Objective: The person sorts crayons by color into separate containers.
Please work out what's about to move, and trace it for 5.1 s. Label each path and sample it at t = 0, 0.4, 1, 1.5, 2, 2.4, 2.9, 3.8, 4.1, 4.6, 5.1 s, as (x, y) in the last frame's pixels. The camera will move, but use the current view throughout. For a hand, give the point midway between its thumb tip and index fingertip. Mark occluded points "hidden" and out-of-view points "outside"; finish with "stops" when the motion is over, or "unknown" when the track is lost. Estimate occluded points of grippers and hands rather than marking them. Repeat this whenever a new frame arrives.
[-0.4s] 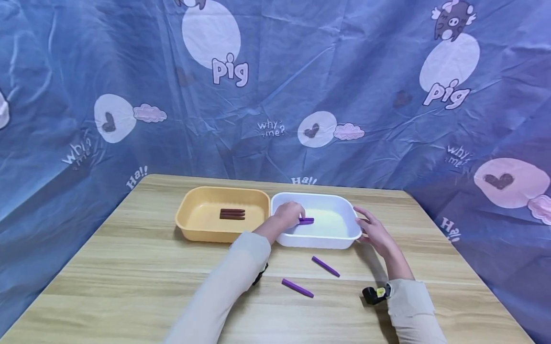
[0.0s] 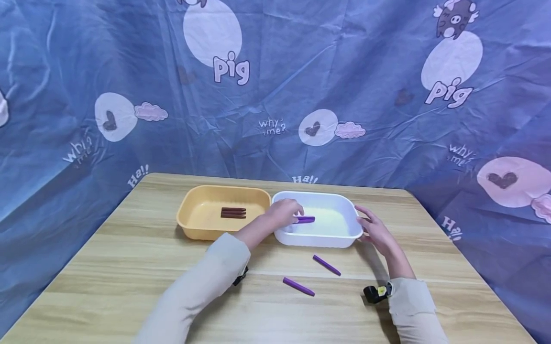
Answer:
purple crayon: (299, 287) (299, 287) (299, 287) (298, 287) (300, 288) (301, 281) (305, 254) (306, 220) (305, 221) (302, 225) (302, 225)
left hand: (307, 220) (301, 236) (307, 279) (302, 291) (300, 290) (302, 282) (305, 255) (307, 220) (306, 222) stops

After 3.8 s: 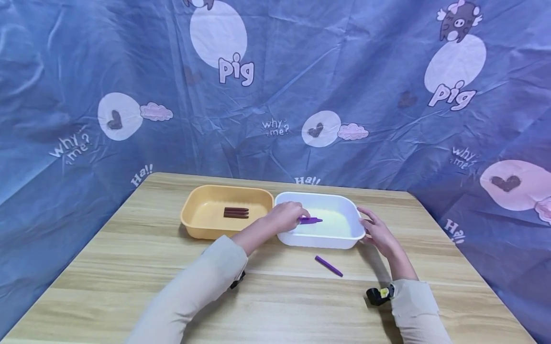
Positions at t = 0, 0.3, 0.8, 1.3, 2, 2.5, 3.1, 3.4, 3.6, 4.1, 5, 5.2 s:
purple crayon: (329, 266) (329, 266) (329, 266) (329, 266) (329, 266) (329, 266) (329, 266) (329, 266) (330, 266) (331, 268) (331, 239) (328, 228)
left hand: (310, 220) (309, 222) (307, 224) (307, 224) (313, 224) (332, 254) (332, 266) (332, 265) (331, 266) (334, 269) (335, 238) (330, 226)

